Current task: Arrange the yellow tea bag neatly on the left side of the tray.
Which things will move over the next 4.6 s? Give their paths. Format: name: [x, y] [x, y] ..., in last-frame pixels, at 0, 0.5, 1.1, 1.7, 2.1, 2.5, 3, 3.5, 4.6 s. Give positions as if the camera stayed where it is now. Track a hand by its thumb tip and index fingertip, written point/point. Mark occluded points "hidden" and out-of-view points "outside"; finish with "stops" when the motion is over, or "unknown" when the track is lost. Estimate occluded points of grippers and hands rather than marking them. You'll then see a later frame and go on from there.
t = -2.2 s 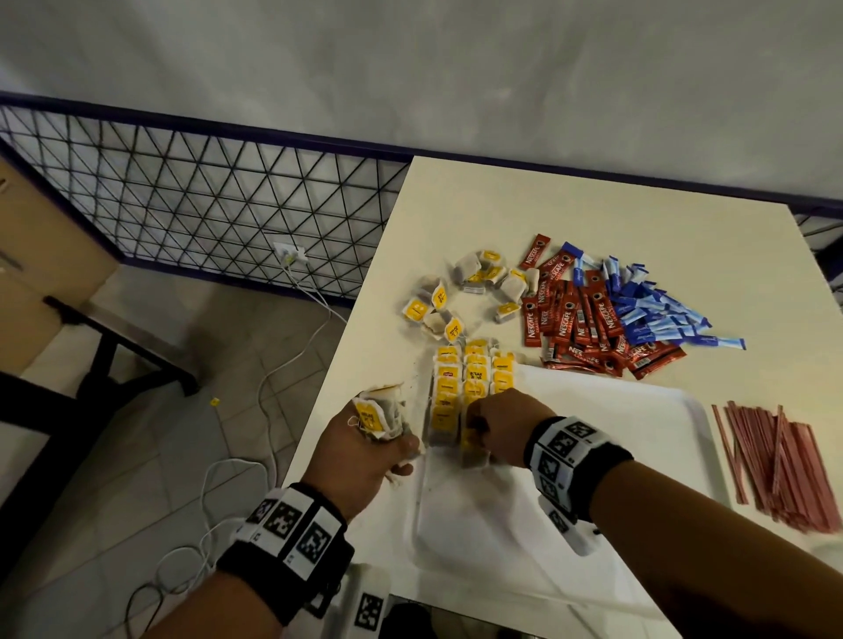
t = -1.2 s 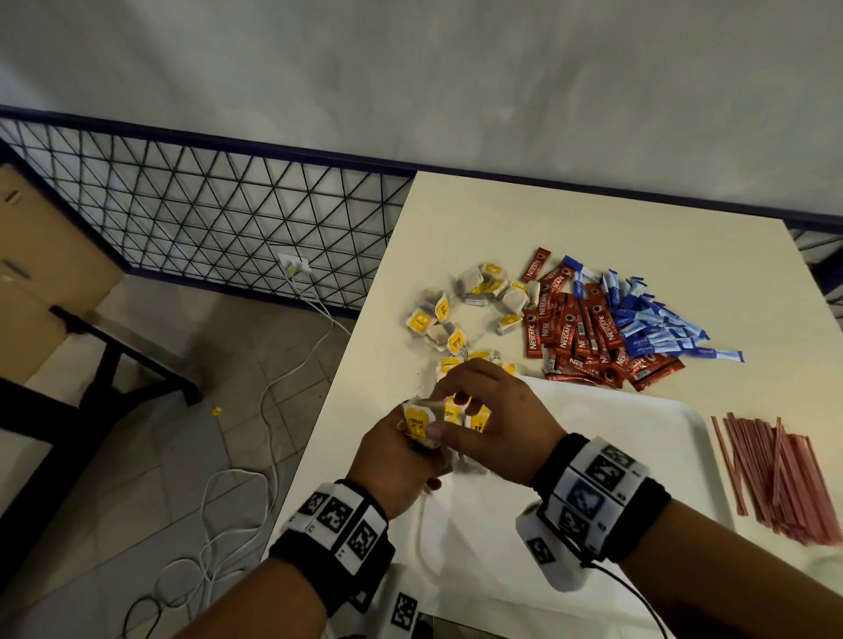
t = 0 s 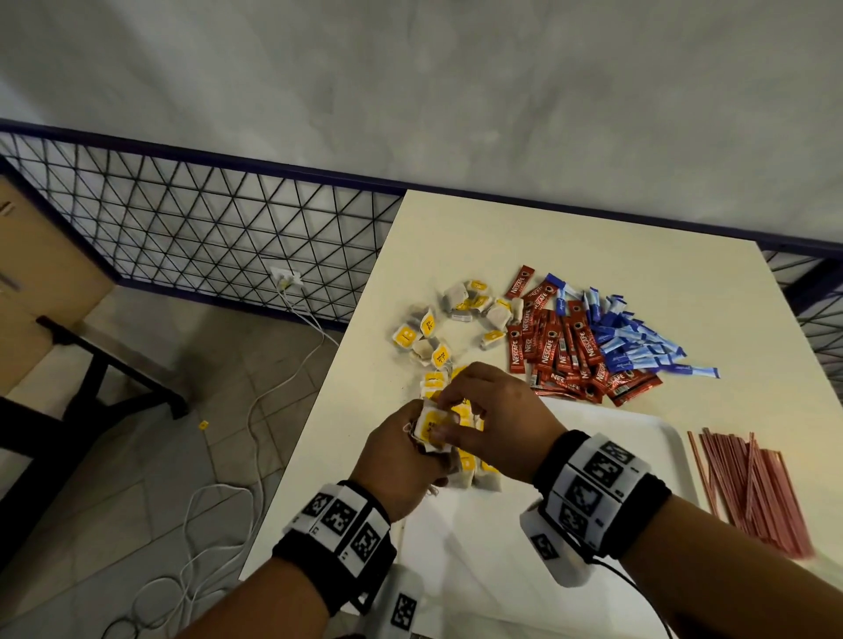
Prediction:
bunch of yellow tea bags: [427, 435] [391, 431] [352, 450] [371, 450] [378, 447] [378, 437] [389, 432] [387, 430] [433, 440]
yellow tea bag: [433, 423] [431, 405] [424, 468] stops
left hand: [456, 458]/[456, 425] [413, 461]/[412, 430] [368, 487]/[370, 450] [386, 479]/[388, 446] [395, 472]/[392, 447] [390, 465]/[391, 439] [404, 455]/[401, 430] [404, 455]/[400, 430] [463, 466]/[456, 436]
right hand: [433, 429]/[433, 405] [432, 397]/[443, 394] [428, 447]/[425, 446] [460, 436]/[480, 411] [444, 457]/[439, 445] [491, 445]/[503, 431] [486, 435]/[500, 423] [479, 409]/[486, 384] [445, 426]/[438, 420]

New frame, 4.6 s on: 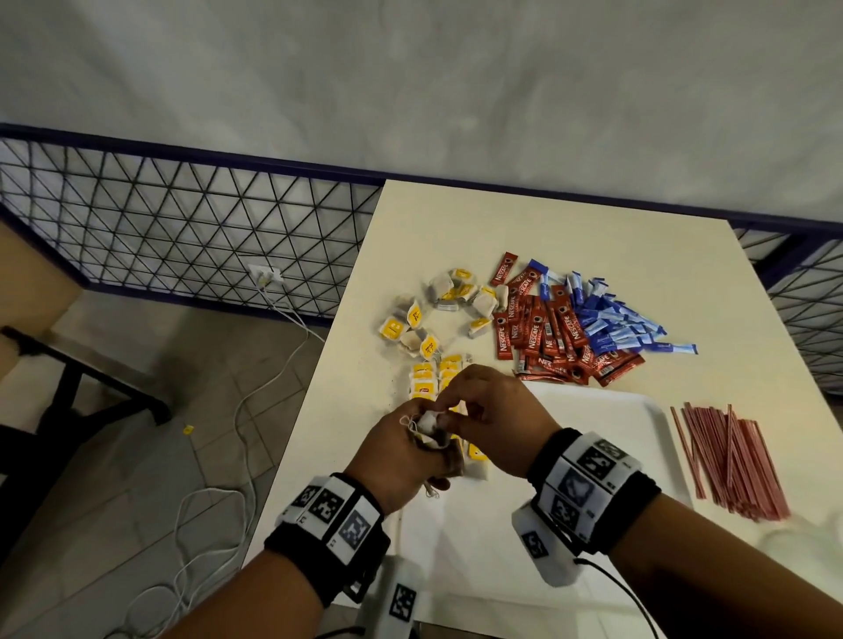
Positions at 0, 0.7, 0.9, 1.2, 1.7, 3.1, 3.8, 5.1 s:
bunch of yellow tea bags: [427, 431] [427, 432] [418, 436] [408, 443] [402, 453] [349, 433] [295, 452] [379, 453]
yellow tea bag: [436, 422] [466, 415] [488, 406] [487, 459] [473, 472] [474, 479] stops
yellow tea bag: hidden hidden hidden hidden hidden [392, 424] [364, 432] [443, 455]
left hand: [457, 454]/[449, 426] [460, 461]/[448, 433] [450, 464]/[440, 433] [431, 470]/[431, 443] [423, 473]/[420, 446] [365, 428]/[356, 398] [327, 460]/[313, 431] [402, 477]/[402, 446]
right hand: [438, 417]/[431, 411] [457, 416]/[459, 389] [474, 405]/[477, 406] [486, 449]/[484, 449] [480, 462]/[485, 461] [440, 429]/[434, 426] [382, 411]/[383, 412] [444, 446]/[442, 442]

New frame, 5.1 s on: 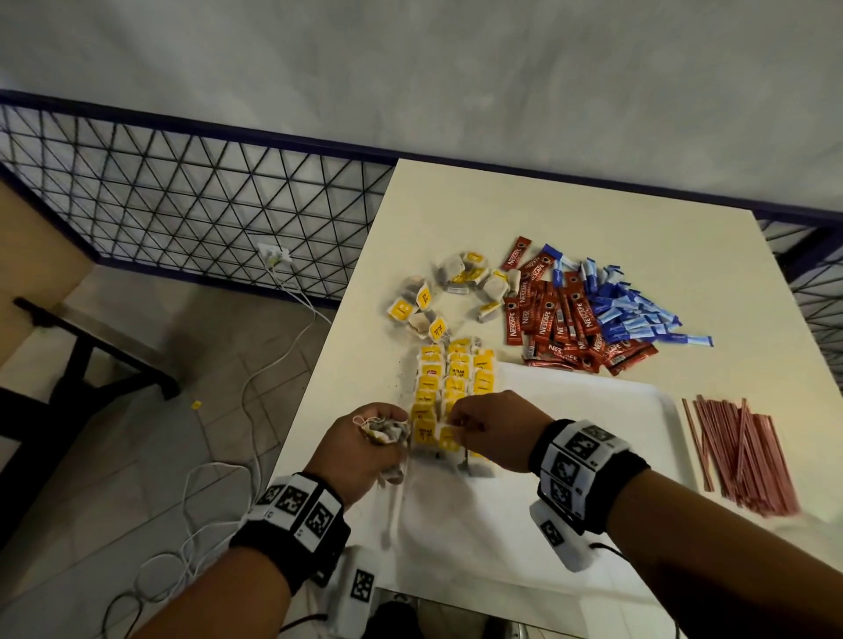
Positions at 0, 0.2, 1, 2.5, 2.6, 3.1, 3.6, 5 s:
bunch of yellow tea bags: [385, 432] [384, 433] [412, 441] [407, 419] [398, 414] [404, 407] [368, 406] [406, 404]
yellow tea bag: [449, 436] [448, 469] [442, 450] [455, 432] [453, 442] stops
yellow tea bag: hidden hidden hidden hidden hidden [424, 405] [452, 406] [430, 435]
left hand: [407, 456]/[408, 426] [403, 457]/[408, 430] [423, 466]/[440, 437] [419, 446]/[431, 414] [433, 433]/[425, 404] [346, 359]/[421, 369] [354, 364]/[361, 384] [433, 396]/[423, 396]
right hand: [451, 427]/[449, 423] [449, 456]/[447, 458] [448, 474]/[451, 455] [440, 439]/[443, 424] [444, 425]/[440, 411] [416, 444]/[426, 426] [447, 402]/[438, 391] [443, 450]/[455, 455]

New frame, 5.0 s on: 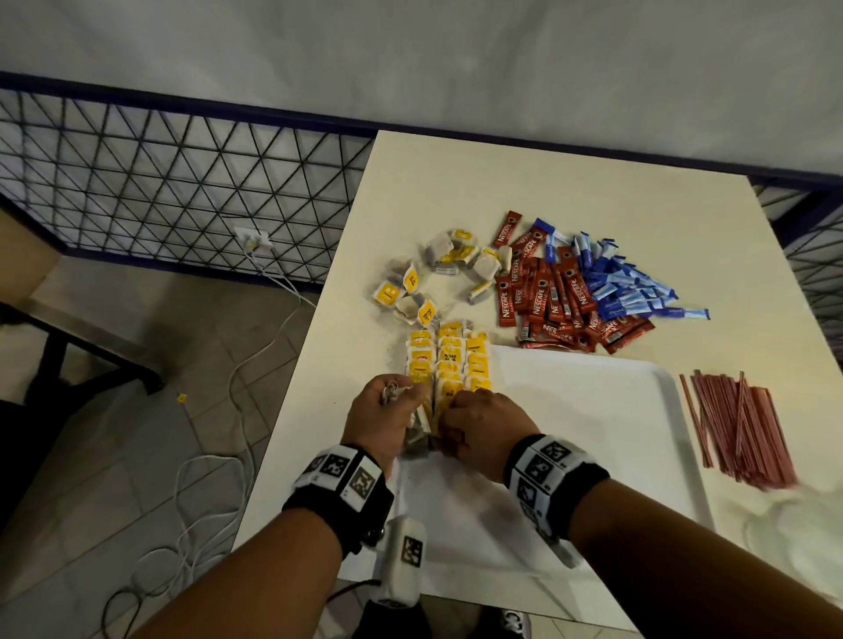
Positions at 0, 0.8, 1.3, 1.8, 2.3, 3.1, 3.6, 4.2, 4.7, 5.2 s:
bunch of yellow tea bags: [396, 395] [394, 399] [398, 400] [403, 392] [410, 393] [412, 386] [414, 388] [417, 400] [383, 431] [400, 415]
yellow tea bag: [423, 428] [420, 438] [418, 445] [418, 445] [418, 445] [418, 445] [418, 445] [418, 445] hidden hidden
yellow tea bag: hidden [430, 403] [448, 386] [450, 383] [451, 369] [454, 376] [453, 382] [452, 386] [446, 453] [439, 442]
left hand: [424, 386]/[414, 386] [352, 355]/[406, 367] [391, 369]/[398, 380] [448, 380]/[449, 382] [455, 399]/[445, 386] [446, 389]/[439, 395] [455, 390]/[436, 398] [458, 402]/[449, 397] [408, 435]/[405, 431] [419, 449]/[425, 421]
right hand: [437, 443]/[450, 445] [421, 413]/[418, 387] [437, 389]/[450, 382] [469, 394]/[454, 374] [456, 360]/[462, 360] [455, 363]/[449, 343] [461, 367]/[455, 365] [445, 396]/[442, 372] [450, 436]/[443, 438] [441, 439]/[439, 432]

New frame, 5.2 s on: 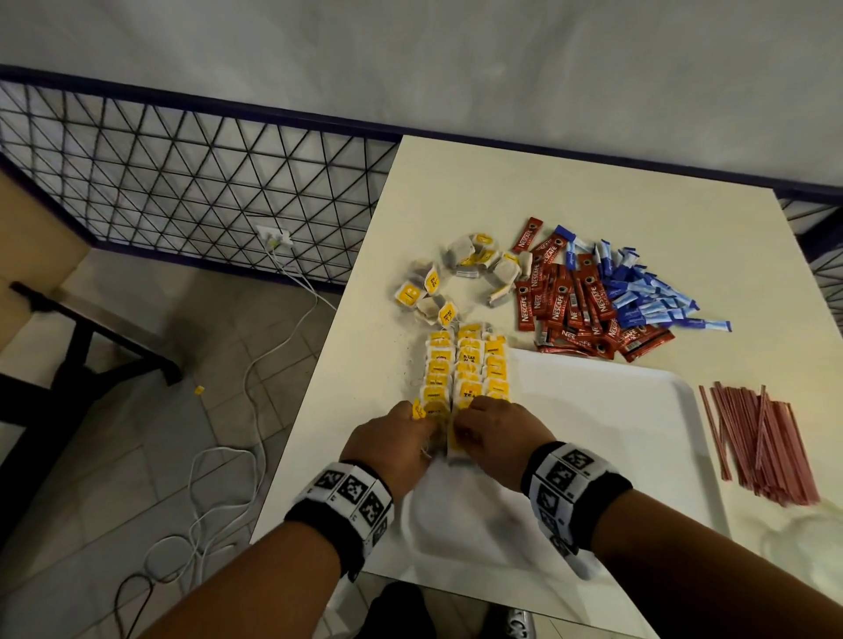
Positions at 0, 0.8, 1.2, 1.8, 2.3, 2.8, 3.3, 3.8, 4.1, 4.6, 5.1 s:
bunch of yellow tea bags: [419, 412] [401, 414] [409, 428] [475, 445] [455, 431] [460, 408] [455, 456] [441, 461] [453, 463] [444, 455] [434, 446]
yellow tea bag: hidden hidden hidden [489, 417] [519, 392] [492, 401] [502, 458] [498, 457] [497, 455] [496, 450] [498, 458]
left hand: [437, 446]/[443, 420] [417, 389]/[410, 368] [386, 364]/[416, 328] [465, 370]/[483, 329] [455, 369]/[461, 382] [493, 402]/[484, 408] [485, 466]/[474, 456] [468, 469]/[458, 459] [463, 461]/[463, 439] [471, 458]/[484, 432] [381, 386]/[447, 405]
right hand: [459, 437]/[456, 431] [454, 402]/[450, 394] [435, 370]/[418, 362] [485, 412]/[477, 400] [536, 368]/[518, 367] [489, 388]/[495, 383] [506, 437]/[501, 441] [509, 441]/[508, 442] [506, 479]/[501, 460] [496, 474]/[492, 455] [476, 450]/[470, 435]

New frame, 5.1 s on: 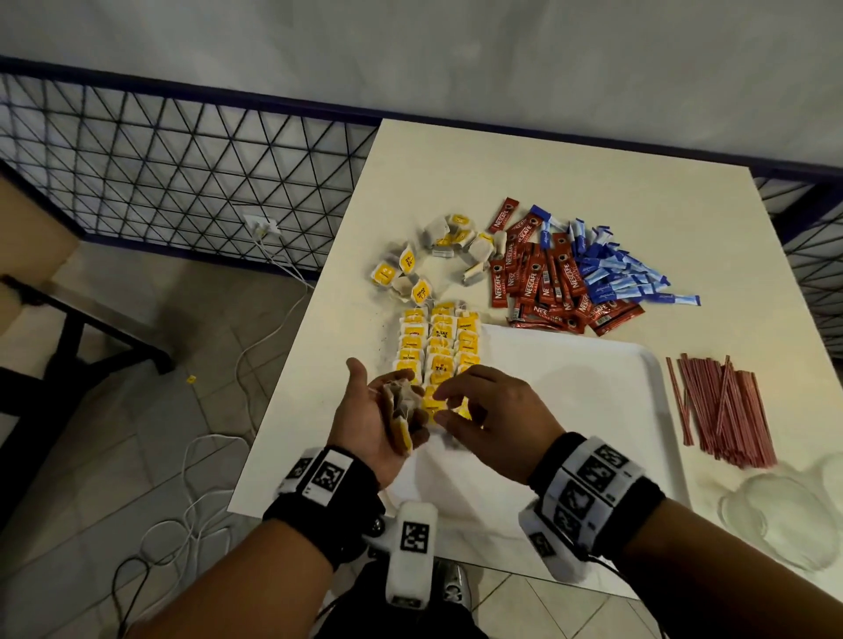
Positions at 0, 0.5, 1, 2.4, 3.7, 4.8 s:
bunch of yellow tea bags: [400, 414] [395, 402] [407, 415] [408, 402] [382, 397] hidden
yellow tea bag: hidden [431, 402] [434, 408] [435, 426] stops
yellow tea bag: hidden hidden hidden hidden [405, 387] [403, 420]
left hand: [349, 357]/[413, 375] [379, 351]/[396, 373] [433, 417]/[423, 426] [374, 353]/[424, 377] [422, 405]/[419, 409] [411, 428]/[408, 405]
right hand: [436, 413]/[431, 400] [439, 395]/[444, 395] [449, 398]/[450, 399] [453, 394]/[448, 385] [405, 380]/[406, 378] [466, 455]/[458, 440]

